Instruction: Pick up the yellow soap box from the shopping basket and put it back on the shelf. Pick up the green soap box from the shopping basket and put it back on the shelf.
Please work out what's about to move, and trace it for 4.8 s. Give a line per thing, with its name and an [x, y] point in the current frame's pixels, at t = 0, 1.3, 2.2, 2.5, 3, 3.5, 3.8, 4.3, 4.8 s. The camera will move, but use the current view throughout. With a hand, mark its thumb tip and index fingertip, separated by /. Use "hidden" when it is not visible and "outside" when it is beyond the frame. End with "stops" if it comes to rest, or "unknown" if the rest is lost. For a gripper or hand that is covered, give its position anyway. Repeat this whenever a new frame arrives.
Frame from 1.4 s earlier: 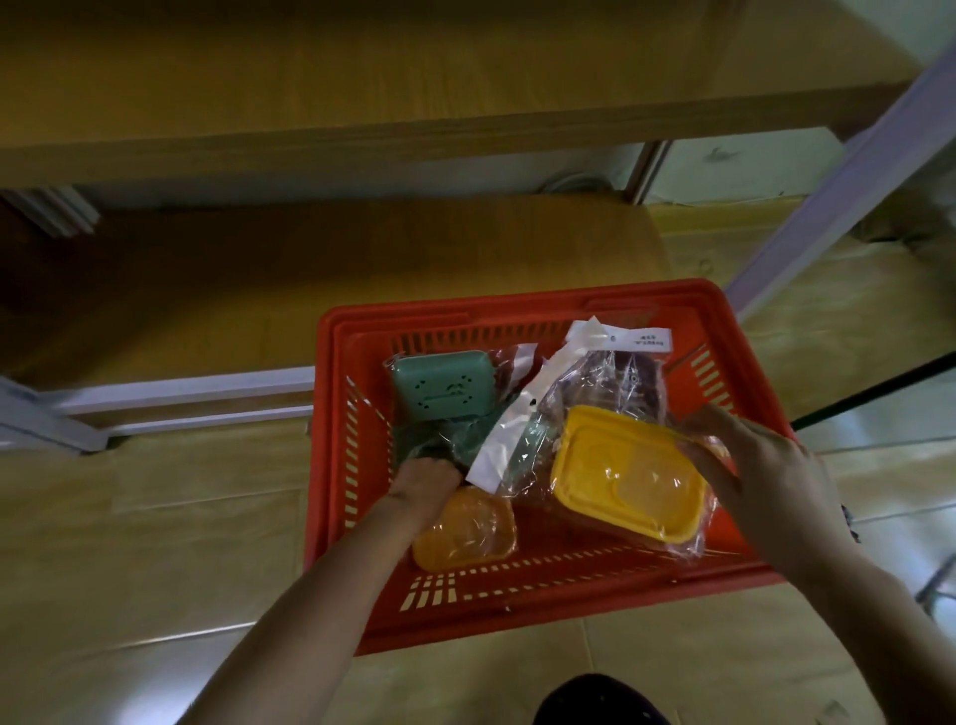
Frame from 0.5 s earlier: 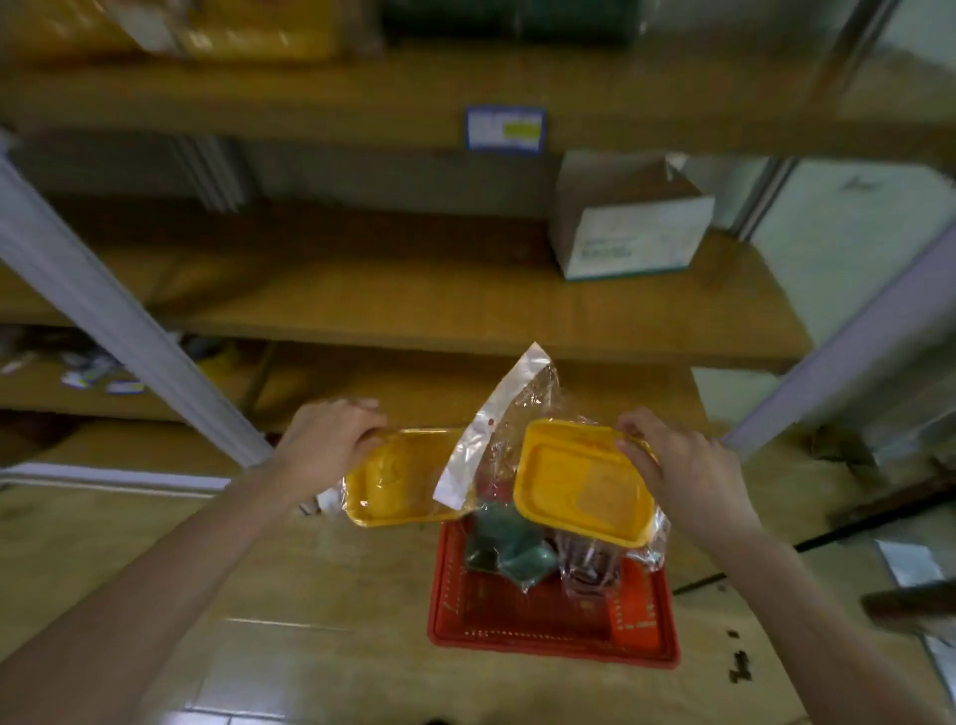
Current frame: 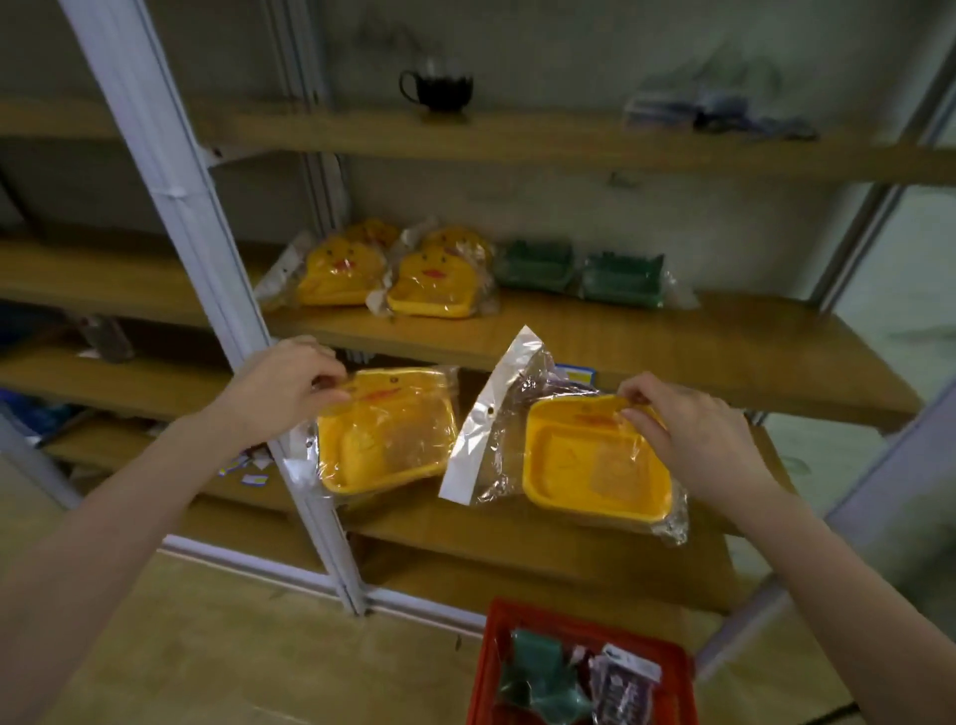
yellow duck soap box: [385, 432] [331, 301] [325, 288] stops
yellow duck soap box: [595, 459] [418, 316] [415, 300] [426, 303] stops
green soap box: [559, 698] [559, 698] [559, 698] [559, 698] [559, 698] [559, 698] [559, 698] [548, 699] outside
left hand: [357, 391]/[336, 394] [309, 258]/[313, 263] [312, 265]/[322, 232] [411, 305]/[419, 286] [554, 483]/[564, 463] [536, 590]/[540, 585] [525, 620]/[528, 618] [527, 635]/[536, 621] [529, 647]/[535, 626]
right hand: [620, 406]/[616, 391] [423, 276]/[427, 266] [443, 278]/[453, 248] [518, 325]/[526, 294] [650, 528]/[645, 494] [605, 639]/[600, 627] [584, 693]/[578, 694] [562, 695]/[556, 662] [571, 707]/[568, 700]

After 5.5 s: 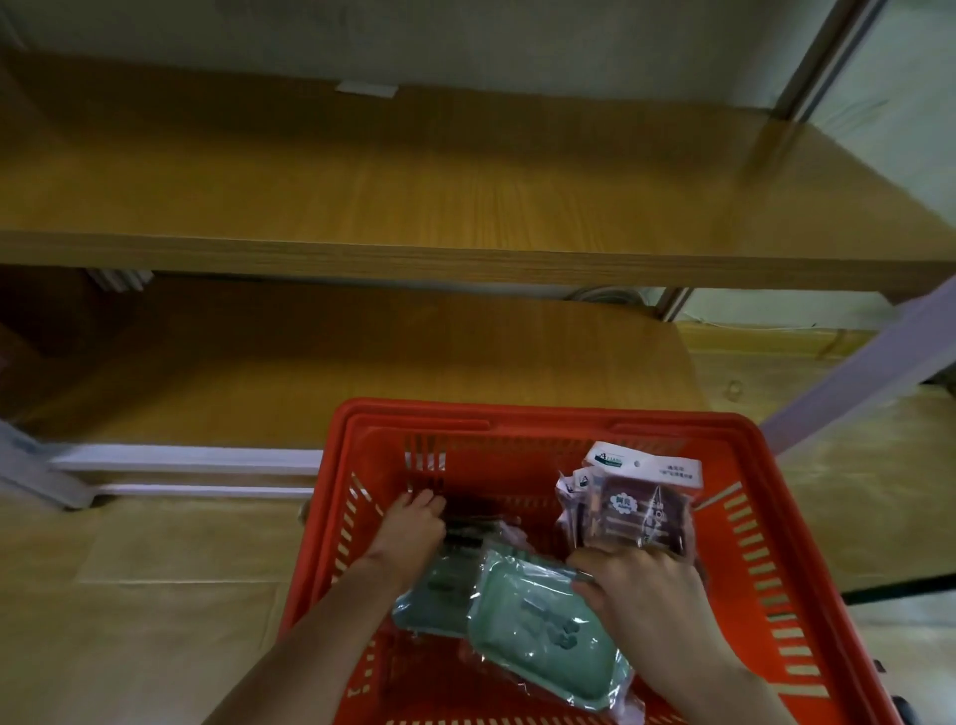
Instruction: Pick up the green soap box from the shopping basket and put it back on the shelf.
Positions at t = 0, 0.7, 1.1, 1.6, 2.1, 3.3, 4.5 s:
green soap box: [444, 586] [343, 276] hidden hidden hidden hidden hidden
left hand: [432, 537]/[439, 522] [294, 133]/[289, 187] unknown
right hand: [575, 637]/[582, 604] outside unknown

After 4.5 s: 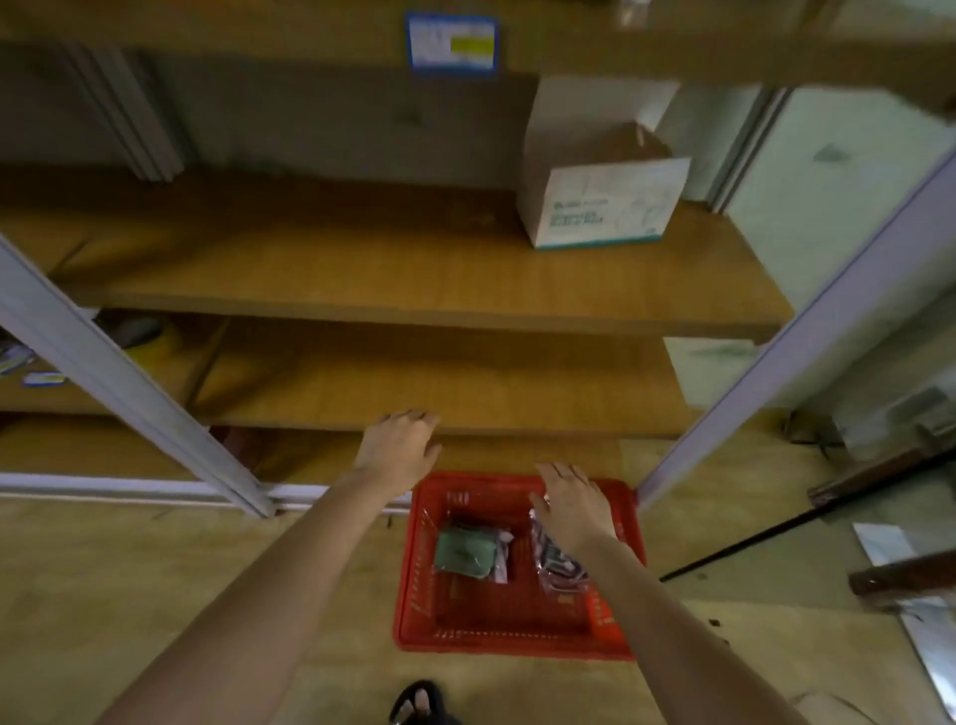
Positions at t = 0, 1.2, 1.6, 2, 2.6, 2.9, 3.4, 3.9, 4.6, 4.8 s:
green soap box: [466, 552] [468, 554] [515, 557] [535, 567] [540, 540] [555, 474] outside outside outside outside
green soap box: hidden hidden [467, 550] [473, 556] [450, 510] [419, 449] outside outside outside outside
left hand: [444, 436]/[442, 409] [435, 517]/[448, 503] [449, 524]/[459, 511] [451, 542]/[454, 532] [437, 482]/[441, 478] [384, 431]/[387, 426] outside outside outside outside
right hand: [534, 484]/[534, 453] [494, 540]/[486, 525] [533, 548]/[532, 542] [553, 561]/[556, 553] [559, 522]/[559, 517] [576, 443]/[578, 434] outside outside outside outside

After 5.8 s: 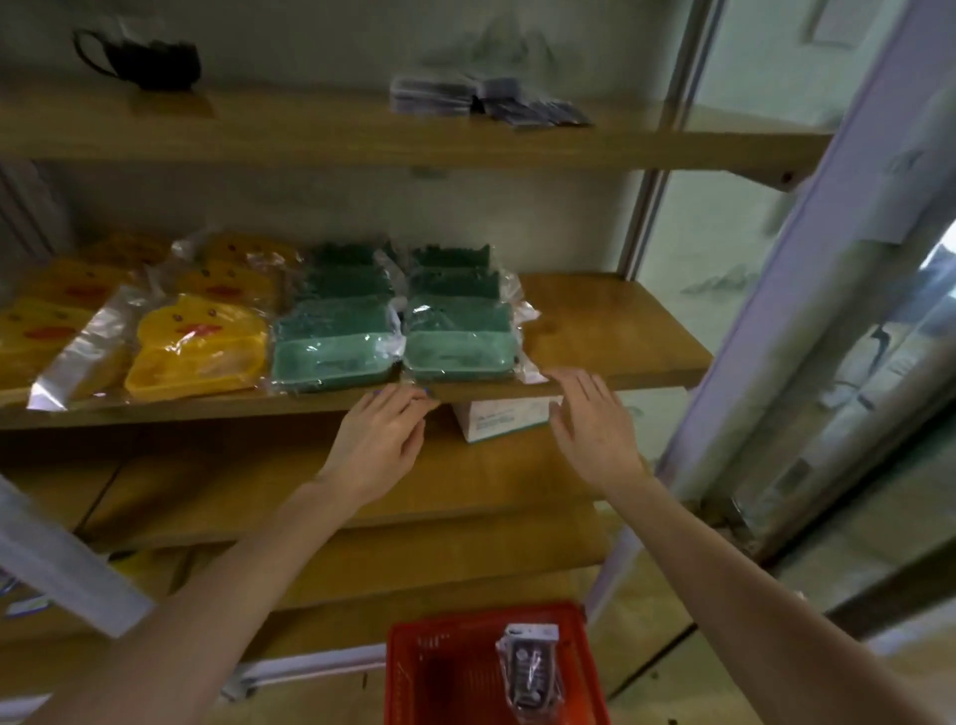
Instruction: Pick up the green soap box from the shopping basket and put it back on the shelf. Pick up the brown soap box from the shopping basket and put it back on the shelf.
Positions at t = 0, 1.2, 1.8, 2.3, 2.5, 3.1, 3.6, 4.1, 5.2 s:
dark purple-brown soap box: [530, 673] [530, 673] [549, 693] [568, 681] [571, 684] [579, 672] [716, 568] [780, 412] [634, 254]
light brown soap box: hidden hidden hidden [538, 679] [539, 678] [519, 666] [508, 575] [568, 446] [561, 276]
left hand: [416, 430]/[433, 407] [490, 649]/[490, 636] [488, 664]/[489, 659] [533, 667]/[517, 686] [528, 672]/[520, 688] [496, 663]/[504, 675] [470, 585]/[478, 598] [501, 450]/[514, 467] [528, 269]/[514, 256]
right hand: [554, 399]/[546, 368] [556, 666]/[558, 661] [550, 669]/[555, 657] [591, 650]/[597, 643] [596, 655]/[602, 646] [581, 638]/[584, 632] [629, 540]/[631, 532] [723, 385]/[730, 372] [648, 230]/[650, 231]

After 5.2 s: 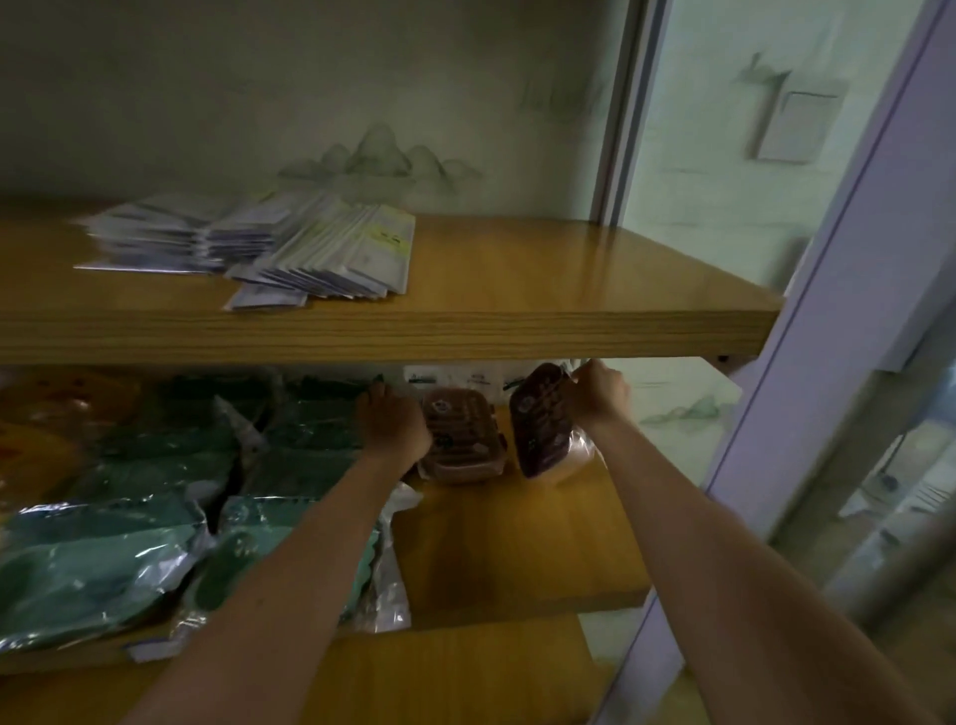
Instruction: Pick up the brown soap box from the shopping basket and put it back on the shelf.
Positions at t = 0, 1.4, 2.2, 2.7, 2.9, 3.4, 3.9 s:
dark purple-brown soap box: [544, 420] [521, 458] stops
light brown soap box: [460, 433] [424, 474] stops
left hand: [422, 420]/[409, 400] [381, 554]/[401, 530] outside outside outside outside outside
right hand: [574, 376]/[580, 372] [511, 531]/[499, 502] outside outside outside outside outside

